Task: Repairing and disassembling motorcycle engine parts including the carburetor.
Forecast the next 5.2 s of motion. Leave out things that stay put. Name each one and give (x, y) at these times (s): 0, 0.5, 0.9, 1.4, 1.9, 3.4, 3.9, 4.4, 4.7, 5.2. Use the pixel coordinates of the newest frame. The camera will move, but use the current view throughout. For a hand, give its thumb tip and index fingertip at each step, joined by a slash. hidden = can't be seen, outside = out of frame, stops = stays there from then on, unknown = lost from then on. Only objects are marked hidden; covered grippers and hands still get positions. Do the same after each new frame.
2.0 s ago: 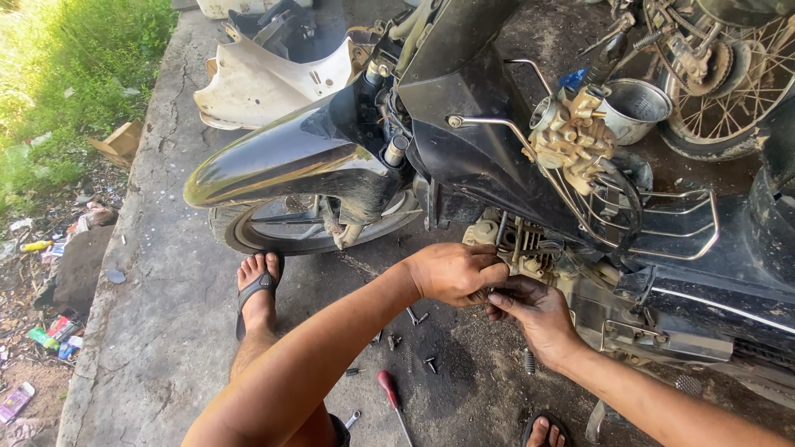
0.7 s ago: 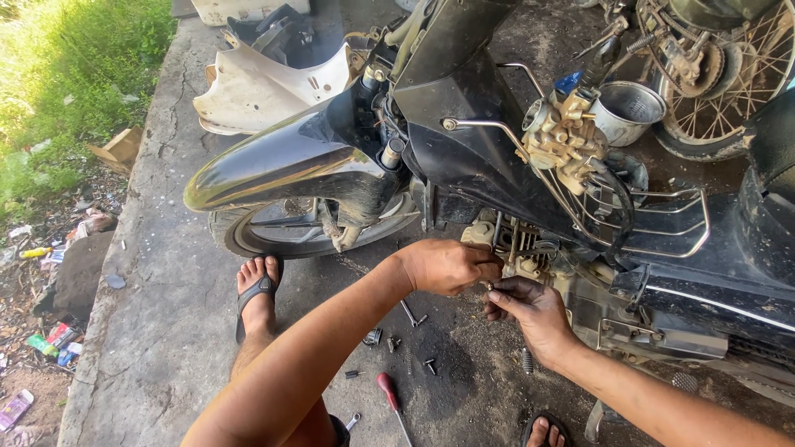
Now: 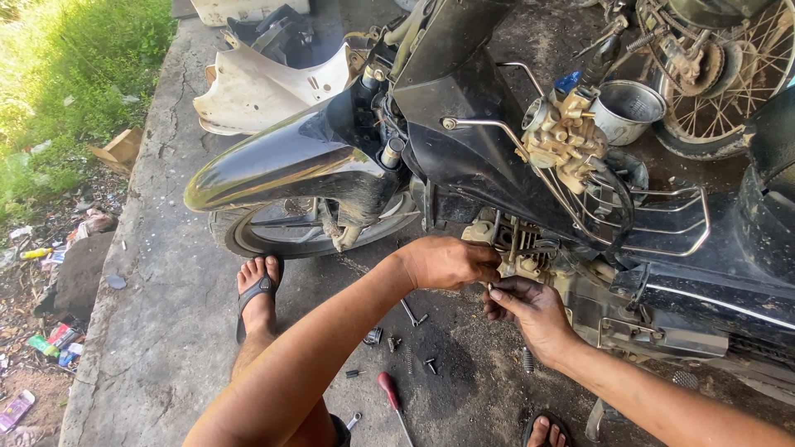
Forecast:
metal carburetor with black hose: (563, 138) (563, 138) (563, 138) (563, 138) (563, 138) (563, 138) (556, 139) (563, 132) (599, 145) (468, 284)
throttle cable with slide: (491, 284) (489, 283) (491, 281) (493, 274) (495, 275) (503, 256) (508, 263) (511, 261) (511, 250) (511, 250)
left hand: (465, 280)/(498, 280) (471, 275)/(508, 272) (472, 277)/(499, 276) (467, 282)/(517, 269) (468, 285)/(520, 270) (471, 291)/(510, 275) (468, 299)/(504, 287) (476, 298)/(500, 275) (487, 283)/(494, 257) (431, 255)/(482, 267)
right hand: (497, 297)/(491, 292) (493, 299)/(489, 290) (491, 295)/(492, 292) (491, 289)/(489, 286) (493, 287)/(488, 286) (559, 144)/(617, 71) (555, 136)/(558, 112) (567, 120)/(572, 104) (606, 152)/(609, 129) (461, 315)/(473, 266)

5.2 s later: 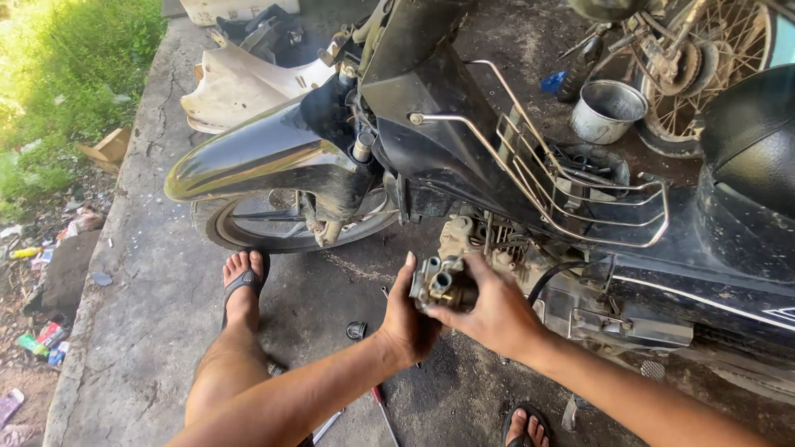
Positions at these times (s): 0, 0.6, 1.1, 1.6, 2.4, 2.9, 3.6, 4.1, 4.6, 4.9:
metal carburetor with black hose: (443, 284) (432, 291) (439, 296) (439, 300) (441, 308) (443, 311) (447, 315) (455, 320) (456, 309) (453, 299)
throttle cable with slide: (487, 242) (487, 242) (487, 242) (487, 242) (487, 242) (487, 242) (474, 269) (456, 263) (454, 259) (451, 257)
left hand: (408, 255)/(460, 268) (398, 260)/(440, 273) (402, 264)/(442, 278) (404, 266)/(440, 280) (407, 273)/(441, 289) (414, 277)/(447, 296) (417, 280)/(439, 296) (425, 285)/(446, 303) (418, 276)/(447, 292) (408, 273)/(432, 291)
right hand: (432, 315)/(448, 267) (533, 254)/(538, 241) (545, 242)/(545, 222) (534, 245)/(544, 226) (534, 270)/(553, 251) (504, 280)/(503, 280) (476, 268)/(460, 265) (456, 271)/(458, 263) (452, 269)/(454, 259) (455, 263)/(451, 258)

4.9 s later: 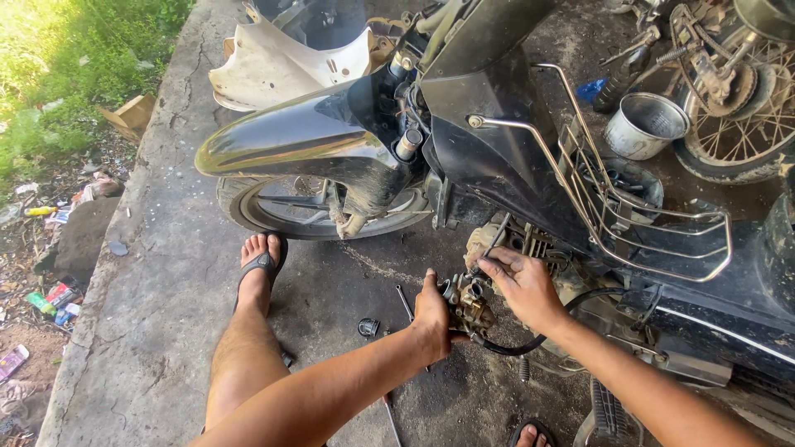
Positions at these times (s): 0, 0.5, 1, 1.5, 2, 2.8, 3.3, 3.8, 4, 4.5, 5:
metal carburetor with black hose: (470, 302) (470, 297) (472, 298) (473, 290) (474, 290) (476, 292) (478, 292) stops
left hand: (428, 272)/(449, 292) (429, 266)/(444, 285) (436, 266)/(455, 287) (430, 257)/(448, 277) (431, 261)/(447, 279) (435, 268)/(447, 276) (440, 269)/(452, 278) (442, 265)/(456, 279) stops

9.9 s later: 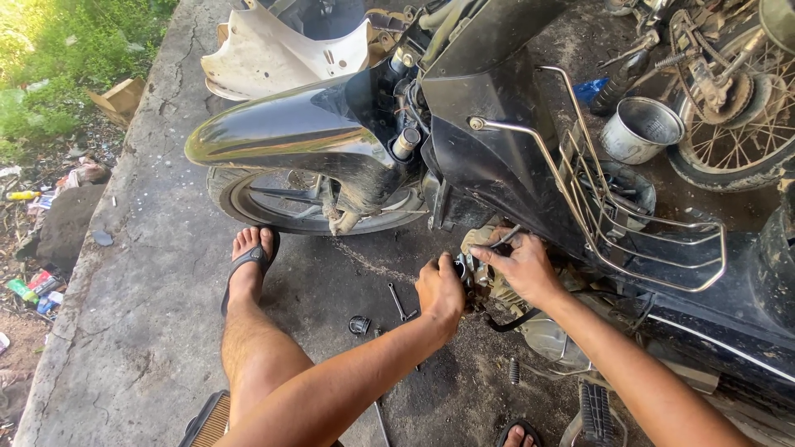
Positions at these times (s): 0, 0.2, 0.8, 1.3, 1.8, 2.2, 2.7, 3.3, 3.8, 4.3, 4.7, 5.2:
metal carburetor with black hose: (473, 282) (474, 282) (472, 285) (474, 282) (475, 282) (480, 286) (477, 286) (490, 279) (509, 276) (496, 288) (489, 286) (489, 284)
left hand: (441, 254)/(449, 269) (441, 255)/(450, 268) (440, 257)/(451, 270) (439, 256)/(450, 271) (440, 257)/(448, 272) (442, 258)/(452, 273) (444, 255)/(459, 273) (452, 242)/(460, 260) (464, 247)/(476, 262) (471, 249)/(489, 266) stops
right hand: (475, 253)/(482, 247) (473, 252)/(482, 248) (470, 253)/(478, 247) (475, 253)/(477, 246) (474, 256)/(475, 249) (472, 257)/(476, 253) (475, 254)/(477, 250) (361, 293)/(359, 231) (289, 258)/(277, 202) (511, 287)/(519, 287) (496, 265)/(502, 256) (492, 253)/(510, 244)

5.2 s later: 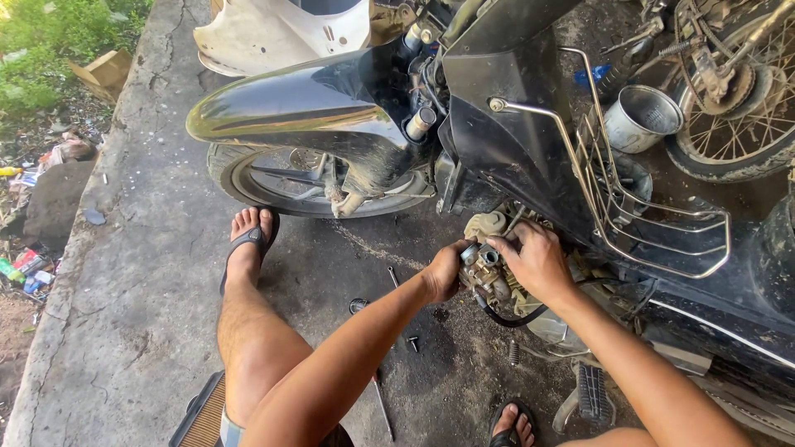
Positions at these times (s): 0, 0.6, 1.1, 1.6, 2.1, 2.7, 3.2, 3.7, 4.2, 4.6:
metal carburetor with black hose: (489, 273) (489, 278) (485, 275) (479, 266) (488, 268) (495, 259) (494, 264) (484, 256) (470, 265) (469, 265)
left hand: (472, 239)/(489, 252) (462, 221)/(497, 250) (461, 226)/(490, 250) (439, 217)/(482, 234) (403, 235)/(460, 240) (432, 255)/(452, 260) (461, 270)/(468, 256) (450, 257)/(482, 249) (439, 258)/(464, 249) (438, 260)/(459, 249)
right hand: (494, 243)/(512, 234) (500, 254)/(497, 242) (497, 252)/(495, 237) (496, 259)/(493, 233) (491, 293)/(497, 247) (492, 278)/(504, 240) (492, 278)/(517, 239) (481, 271)/(493, 244) (514, 251)/(495, 235) (514, 257)/(502, 235)

